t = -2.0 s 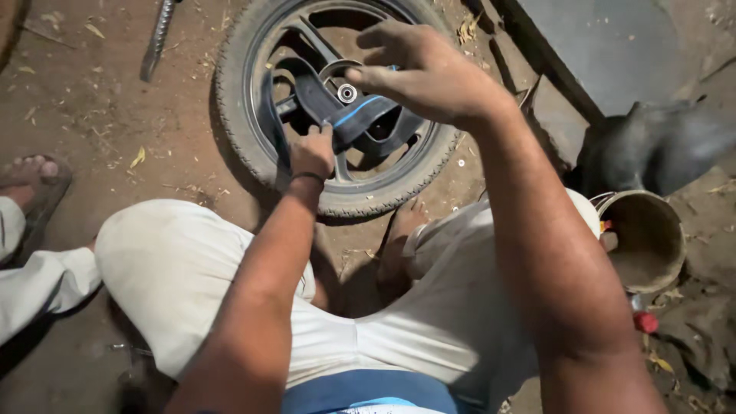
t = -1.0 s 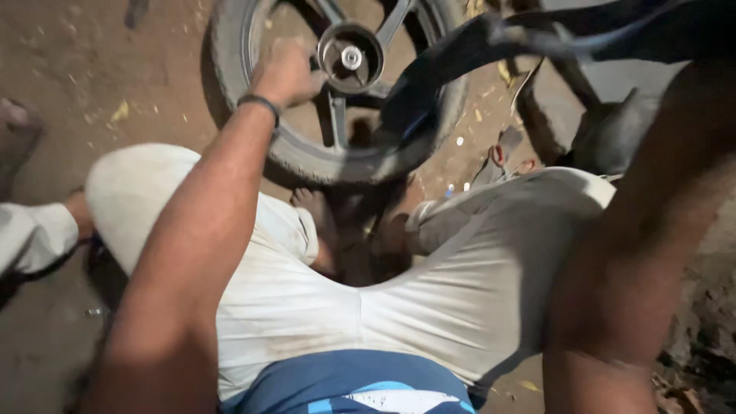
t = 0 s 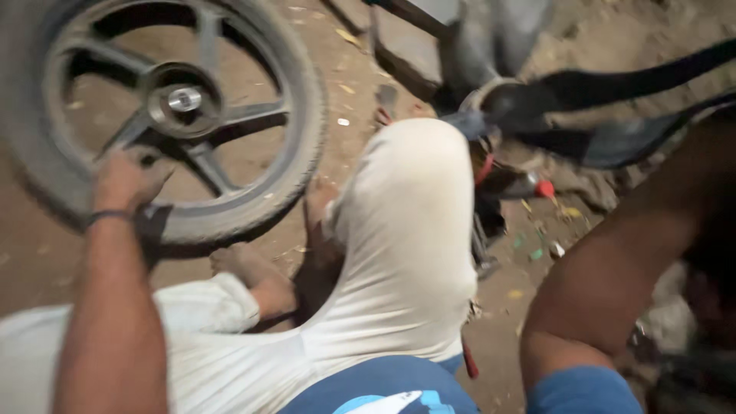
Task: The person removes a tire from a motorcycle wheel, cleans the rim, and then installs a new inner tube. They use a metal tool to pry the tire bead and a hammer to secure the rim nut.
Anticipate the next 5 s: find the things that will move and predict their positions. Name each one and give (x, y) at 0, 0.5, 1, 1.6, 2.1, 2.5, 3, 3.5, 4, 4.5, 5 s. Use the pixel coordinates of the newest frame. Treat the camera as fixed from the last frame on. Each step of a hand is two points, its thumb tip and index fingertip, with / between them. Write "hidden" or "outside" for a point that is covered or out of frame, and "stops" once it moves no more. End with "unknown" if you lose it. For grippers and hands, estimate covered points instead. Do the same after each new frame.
black inner tube with blue stripe: (598, 115) (506, 89) (496, 107) stops
motorcycle wheel with tire: (167, 101) (186, 99) (191, 109) (188, 91) (185, 88) (140, 48) (234, 53) (295, 85) (284, 69) (317, 94) (229, 28)
left hand: (167, 159)/(145, 146) (115, 220)/(139, 237) (108, 238)/(127, 237) (95, 223)/(125, 205) (108, 204)/(143, 187) outside/(71, 131) (203, 56)/(216, 40) (261, 130)/(272, 115) (226, 116)/(238, 102) (260, 125)/(259, 118) (136, 70)/(128, 48)
right hand: (671, 79)/(682, 76) (495, 24)/outside (257, 44)/(237, 34) (234, 30)/(231, 22) (105, 181)/(155, 171) (37, 69)/(77, 89) (310, 36)/(213, 56) (354, 48)/(262, 51) (321, 81)/(260, 67) (349, 117)/(303, 98) (256, 49)/(216, 20)

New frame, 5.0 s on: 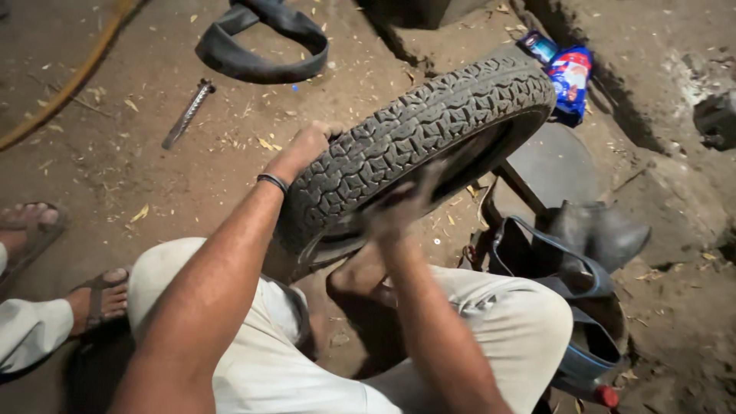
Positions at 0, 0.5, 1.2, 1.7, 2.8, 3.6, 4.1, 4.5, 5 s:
motorcycle wheel with tire: (414, 155) (413, 156) (417, 154) (410, 156) (408, 156) (426, 192) (412, 162) (410, 159) (406, 158)
left hand: (347, 151)/(349, 139) (348, 147)/(349, 134) (352, 152)/(352, 140) (345, 153)/(347, 140) (345, 151)/(347, 138) (398, 170)/(410, 169) (363, 135)/(367, 127) (358, 130)/(358, 114) (350, 139)/(353, 127)
right hand: (433, 174)/(411, 149) (376, 201)/(356, 171) (428, 175)/(411, 175) (426, 170)/(395, 149) (338, 217)/(328, 201) (377, 240)/(384, 195) (355, 209)/(341, 208) (354, 210)/(336, 203) (346, 212)/(326, 199)

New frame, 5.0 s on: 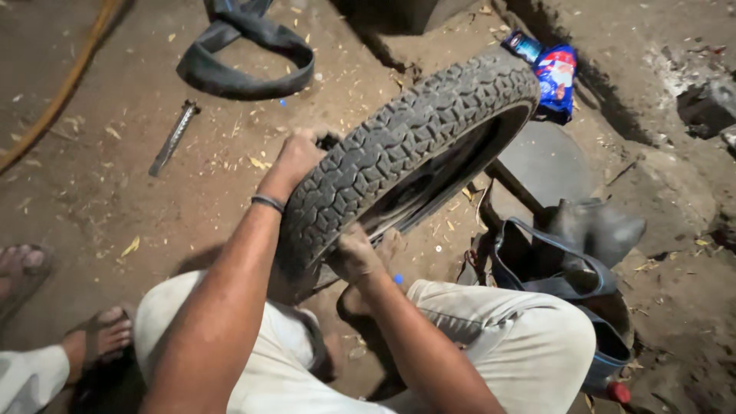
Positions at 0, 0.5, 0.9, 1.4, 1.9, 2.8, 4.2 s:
motorcycle wheel with tire: (405, 170) (407, 174) (407, 172) (408, 174) (411, 173) (431, 201) (408, 171)
left hand: (347, 155)/(348, 142) (350, 155)/(351, 144) (349, 157)/(350, 146) (347, 156)/(346, 147) (354, 158)/(353, 149) (401, 182)/(409, 173) (351, 164)/(351, 154)
right hand: (348, 231)/(326, 218) (379, 214)/(364, 230) (406, 196)/(391, 186) (415, 199)/(402, 209) (421, 186)/(400, 155) (411, 248)/(405, 198) (361, 229)/(337, 213)

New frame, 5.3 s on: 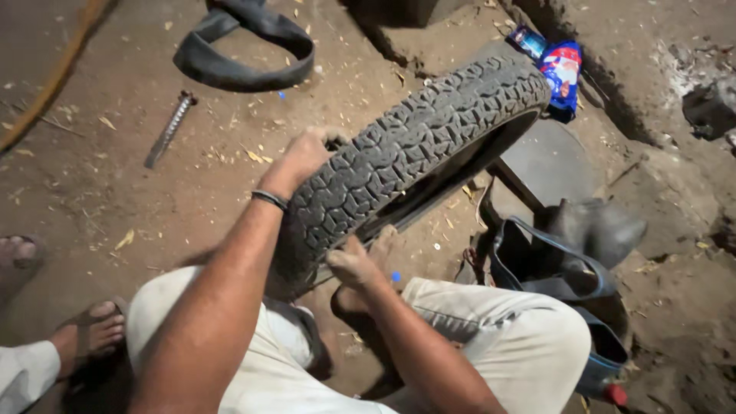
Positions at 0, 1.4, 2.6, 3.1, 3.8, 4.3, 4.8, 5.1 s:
motorcycle wheel with tire: (412, 167) (406, 165) (400, 166) (423, 181) (408, 170) (405, 168) (403, 168) (410, 168)
left hand: (351, 156)/(350, 146) (352, 159)/(353, 149) (341, 151)/(340, 141) (393, 171)/(399, 163) (356, 154)/(365, 144) (355, 153)/(359, 146) stops
right hand: (351, 237)/(335, 212) (381, 220)/(362, 209) (394, 202)/(372, 176) (342, 279)/(351, 224) (427, 186)/(415, 172) (404, 204)/(392, 199) (403, 192)/(367, 178) (343, 238)/(332, 203)

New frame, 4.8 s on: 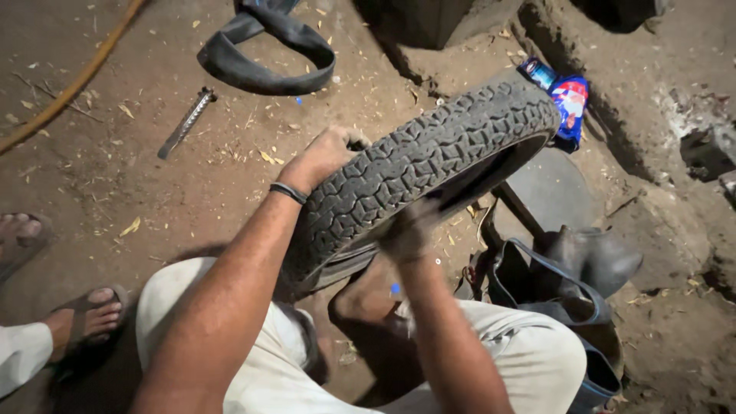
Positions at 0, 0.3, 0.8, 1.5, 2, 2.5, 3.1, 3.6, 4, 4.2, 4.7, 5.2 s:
motorcycle wheel with tire: (416, 182) (423, 182) (422, 181) (423, 183) (417, 181) (419, 180) (437, 207) (420, 180) stops
left hand: (370, 160)/(373, 153) (371, 163)/(370, 157) (367, 160)/(366, 154) (366, 160)/(366, 152) (362, 159)/(365, 150) (366, 160)/(368, 152) (404, 190)/(410, 181) (369, 164)/(371, 157) (358, 155)/(359, 146) (362, 160)/(361, 152) stops
right hand: (415, 205)/(381, 188) (354, 243)/(344, 209) (359, 235)/(362, 233) (392, 220)/(390, 197) (352, 251)/(360, 215) (370, 225)/(361, 211) (454, 237)/(429, 194) (380, 231)/(383, 189) (323, 272)/(313, 241) (450, 219)/(410, 186) (419, 214)/(391, 174) (366, 258)/(355, 236)

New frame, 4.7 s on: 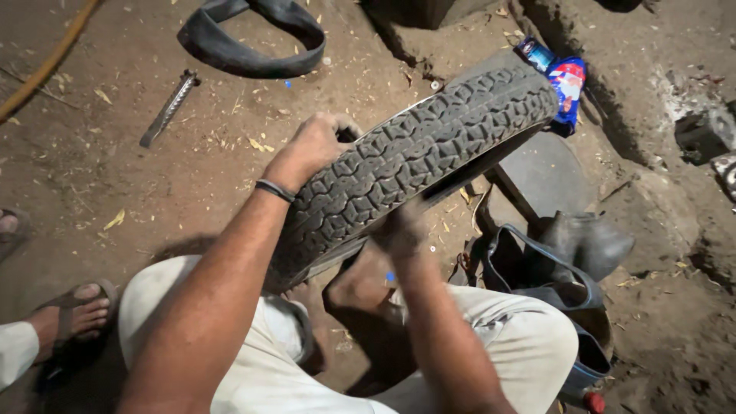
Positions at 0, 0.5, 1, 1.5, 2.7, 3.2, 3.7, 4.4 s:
motorcycle wheel with tire: (412, 163) (411, 167) (413, 168) (414, 166) (414, 168) (433, 197) (417, 169) (414, 162)
left hand: (357, 148)/(357, 137) (355, 149)/(355, 139) (356, 149)/(355, 138) (356, 145)/(354, 138) (350, 151)/(352, 143) (398, 176)/(410, 165) (364, 151)/(371, 144) (360, 147)/(362, 139)
right hand: (415, 203)/(386, 162) (361, 247)/(349, 225) (367, 230)/(350, 206) (371, 219)/(361, 206) (432, 194)/(414, 159) (400, 228)/(390, 193) (413, 204)/(383, 177) (447, 190)/(421, 182)

